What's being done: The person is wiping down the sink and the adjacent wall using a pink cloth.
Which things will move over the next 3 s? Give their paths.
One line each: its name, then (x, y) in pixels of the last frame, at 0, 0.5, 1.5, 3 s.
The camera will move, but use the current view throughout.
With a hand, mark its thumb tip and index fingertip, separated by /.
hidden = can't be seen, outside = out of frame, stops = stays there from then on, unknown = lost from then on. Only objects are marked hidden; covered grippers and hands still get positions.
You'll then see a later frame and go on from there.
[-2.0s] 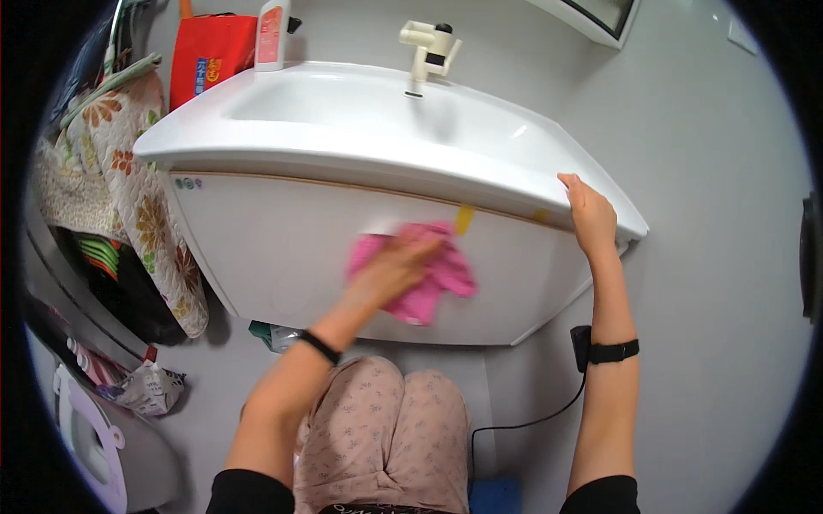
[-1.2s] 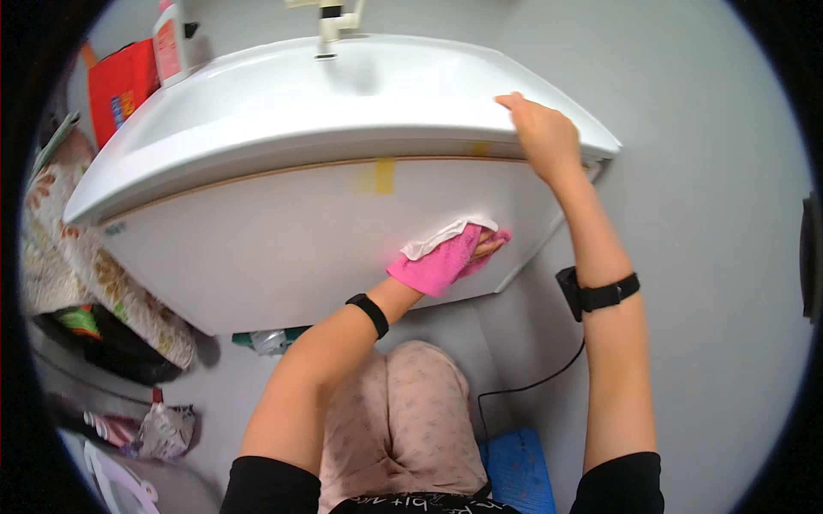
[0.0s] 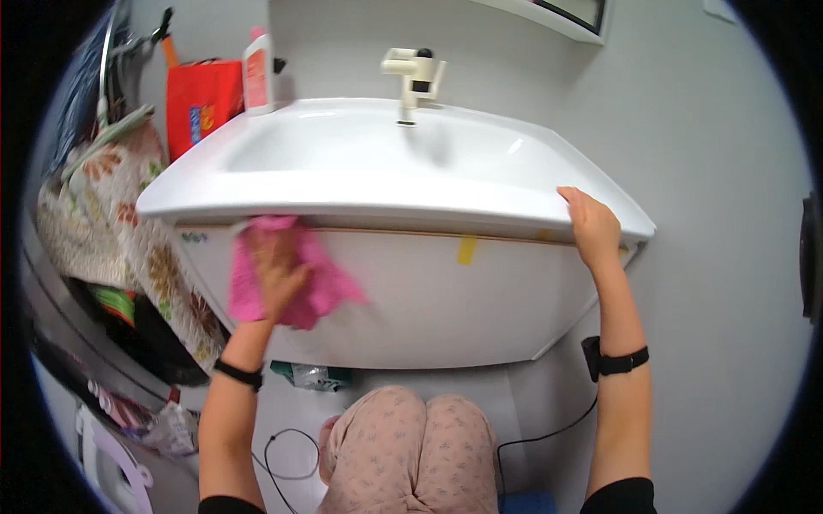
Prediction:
pink cloth with white wipe: (285, 272) (350, 281) (451, 381) (477, 397)
left hand: (300, 262)/(295, 231) (362, 270)/(358, 241) (499, 359)/(488, 346) (469, 361)/(476, 336)
right hand: (573, 194)/(563, 191) (555, 190)/(546, 194) (508, 358)/(508, 354) (524, 408)/(498, 397)

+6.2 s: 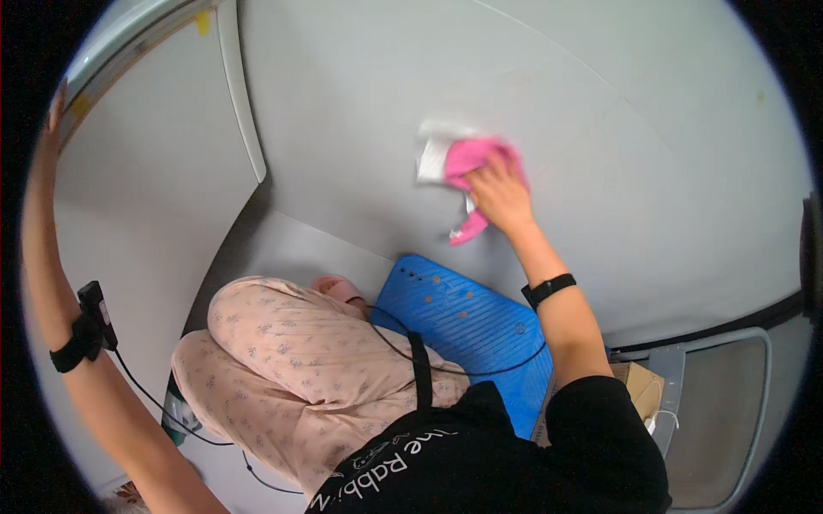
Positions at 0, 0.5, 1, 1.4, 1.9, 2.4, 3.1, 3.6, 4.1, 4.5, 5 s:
pink cloth with white wipe: (472, 173) (688, 252) (559, 156) (689, 161) (680, 36) (643, 199) (650, 200) (371, 161) outside (313, 100) hidden
right hand: (475, 183)/(481, 167) (657, 238)/(662, 245) (537, 147)/(560, 135) (679, 150)/(693, 155) (691, 36)/(697, 33) (649, 174)/(644, 186) (642, 170)/(647, 178) (372, 150)/(364, 138) (295, 2)/outside (320, 105)/(304, 93) unknown

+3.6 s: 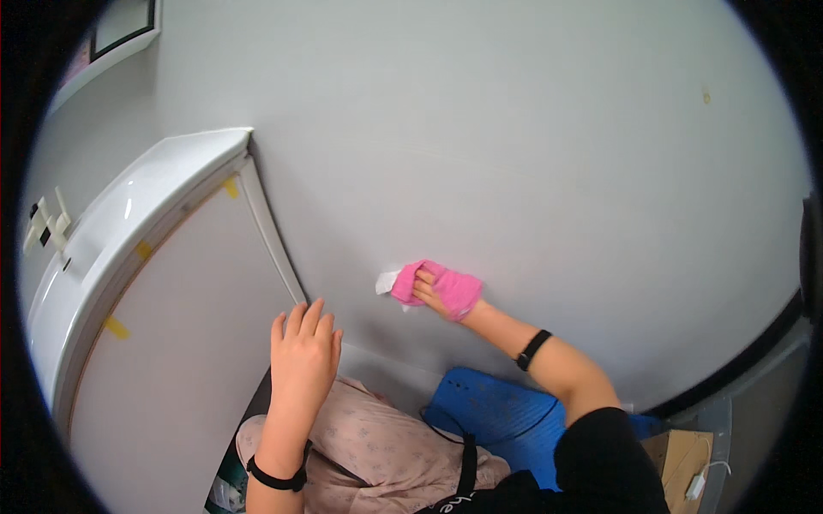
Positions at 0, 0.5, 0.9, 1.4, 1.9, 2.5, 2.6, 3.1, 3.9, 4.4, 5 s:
pink cloth with white wipe: (430, 287) (344, 112) (373, 230) outside hidden outside hidden (549, 29) (619, 35) (569, 134) (509, 120)
left hand: (340, 326)/(333, 312) (342, 352)/(332, 335) (312, 379)/(300, 366) (344, 288)/(330, 265) (291, 142)/(280, 133) (323, 53)/(320, 46) (321, 55)/(318, 48) (307, 116)/(306, 105) (283, 228)/(282, 211) (272, 248)/(271, 233) (301, 265)/(300, 240)
right hand: (430, 276)/(422, 265) (343, 139)/(341, 116) (379, 235)/(364, 223) outside unknown

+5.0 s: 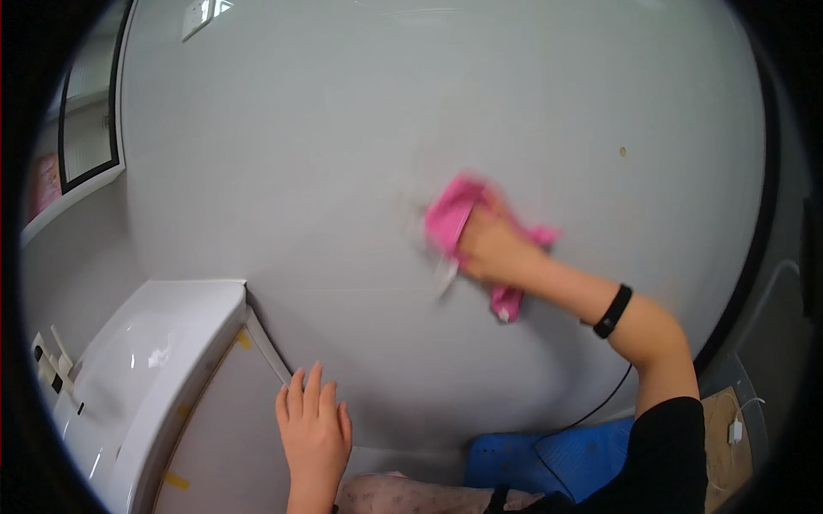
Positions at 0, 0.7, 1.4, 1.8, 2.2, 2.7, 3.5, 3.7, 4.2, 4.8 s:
pink cloth with white wipe: (471, 234) outside outside (338, 250) (348, 45) (344, 59) (298, 64) (365, 79) (348, 51) (333, 55)
left hand: (335, 404)/(330, 385) (375, 396)/(364, 382) (375, 393)/(364, 379) (379, 406)/(367, 396) (370, 349)/(362, 339) (377, 73)/(379, 49) (328, 64)/(316, 47) (403, 82)/(397, 53) (369, 37)/(349, 16) (345, 36)/(313, 14)
right hand: (454, 253)/(440, 224) outside outside (339, 263)/(306, 264) (316, 67)/(320, 37) (310, 22)/(326, 48) (500, 5)/outside unknown

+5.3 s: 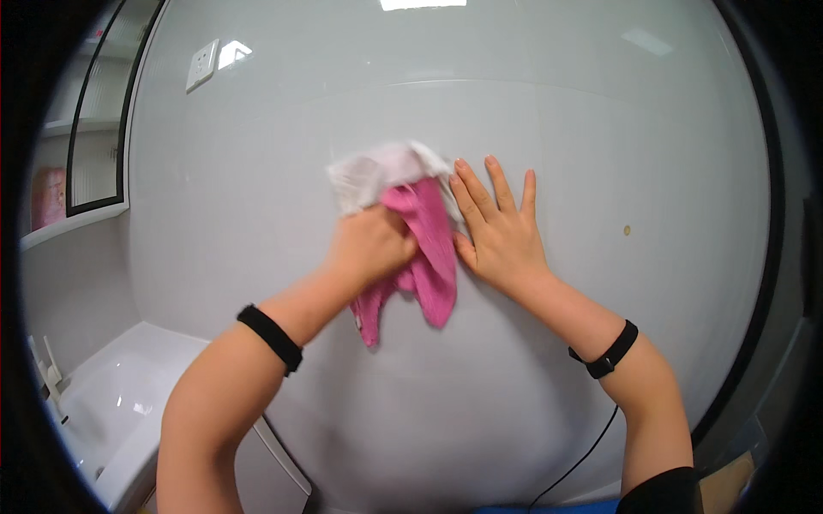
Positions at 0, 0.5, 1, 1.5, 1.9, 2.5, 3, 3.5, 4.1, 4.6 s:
pink cloth with white wipe: (404, 227) (419, 284) (309, 226) (261, 245) (354, 317) (371, 325) (264, 287) (376, 356) (445, 386) (448, 391)
left hand: (410, 224)/(400, 218) (433, 295)/(422, 260) (332, 254)/(328, 243) (267, 233)/(257, 226) (372, 318)/(358, 279) (385, 338)/(377, 303) (302, 278)/(281, 258) (377, 366)/(365, 339) (439, 388)/(432, 366) (458, 399)/(453, 380)
right hand: (456, 231)/(456, 179) (457, 223)/(454, 176) (444, 222)/(444, 171) (390, 306)/(369, 254) (396, 307)/(378, 259) (397, 300)/(383, 264) (494, 338)/(490, 298) (498, 332)/(499, 293) (504, 329)/(506, 288) (502, 321)/(502, 283)

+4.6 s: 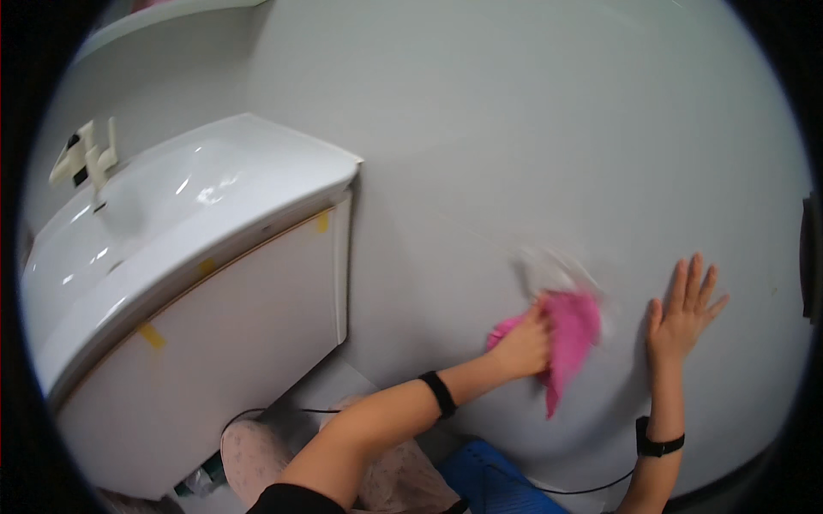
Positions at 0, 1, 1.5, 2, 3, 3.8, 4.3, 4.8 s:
pink cloth with white wipe: (556, 324) (496, 303) (570, 311) (621, 180) (604, 41) outside (563, 330) (594, 219)
left hand: (560, 338)/(566, 316) (490, 301)/(493, 284) (571, 318)/(585, 287) (638, 213)/(651, 162) (623, 17)/outside outside (550, 339)/(581, 334) (596, 246)/(605, 221)
right hand: (658, 292)/(683, 256) (650, 293)/(676, 257) (647, 288)/(672, 254) (649, 298)/(673, 263) (643, 299)/(666, 266) (635, 294)/(664, 255) (694, 318)/(723, 299) (707, 329)/(728, 300)

